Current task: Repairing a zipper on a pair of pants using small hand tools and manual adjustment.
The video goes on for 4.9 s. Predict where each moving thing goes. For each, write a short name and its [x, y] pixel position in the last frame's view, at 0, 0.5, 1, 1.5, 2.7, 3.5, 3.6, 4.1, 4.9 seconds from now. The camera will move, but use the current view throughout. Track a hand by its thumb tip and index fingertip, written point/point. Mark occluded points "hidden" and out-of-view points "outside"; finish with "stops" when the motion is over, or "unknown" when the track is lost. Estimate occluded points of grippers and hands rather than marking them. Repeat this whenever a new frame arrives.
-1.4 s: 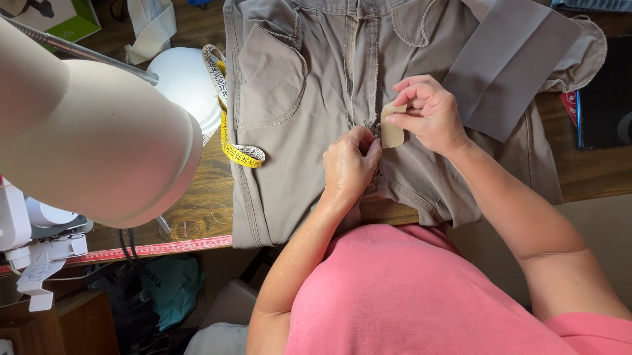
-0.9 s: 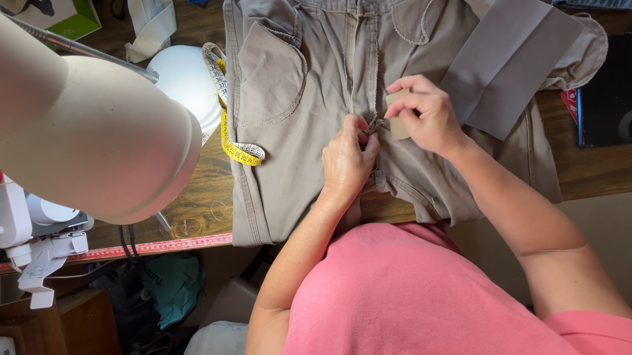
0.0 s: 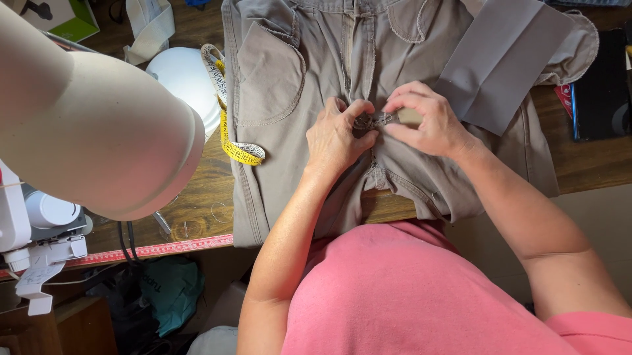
tan fabric patch: [408, 116] [410, 115] [407, 116] [405, 98] [404, 93] [387, 105] [386, 104] [380, 102] [391, 124]
left hand: [374, 138]/[370, 112] [371, 136]/[374, 118] [372, 137]/[365, 119] [374, 136]/[367, 117] [373, 135]/[368, 115] [373, 135]/[367, 114] [373, 136]/[368, 113] [375, 135]/[375, 126] [388, 156]/[386, 157]
right hand: [385, 124]/[388, 114] [391, 113]/[393, 114] [393, 124]/[390, 119] [391, 124]/[389, 122] [396, 124]/[380, 128] [379, 115]/[381, 88] [379, 115]/[380, 84] [376, 120]/[375, 78] [388, 105]/[390, 94]

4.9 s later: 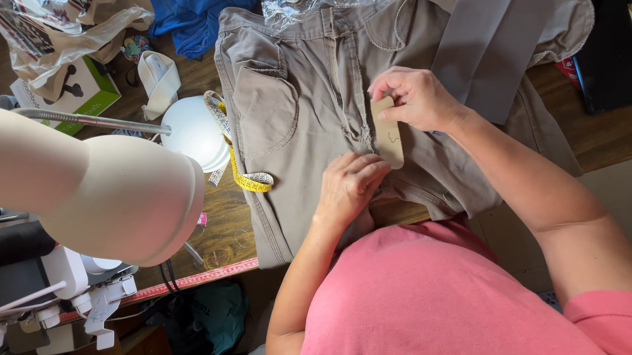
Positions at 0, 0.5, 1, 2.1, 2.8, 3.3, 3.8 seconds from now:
tan fabric patch: [387, 133] [379, 142] [380, 137] [381, 154] stops
left hand: [386, 166]/[385, 166] [378, 171]/[376, 176] [394, 174]/[385, 173] [369, 117]/[349, 124] [361, 129]/[365, 125] [371, 123]/[360, 124] [363, 127]/[362, 123]
right hand: [381, 115]/[380, 105] [367, 122]/[368, 110] [369, 121]/[375, 115] [365, 135]/[377, 127] [372, 135]/[379, 133] [383, 128]/[382, 130] [371, 130]/[375, 121]

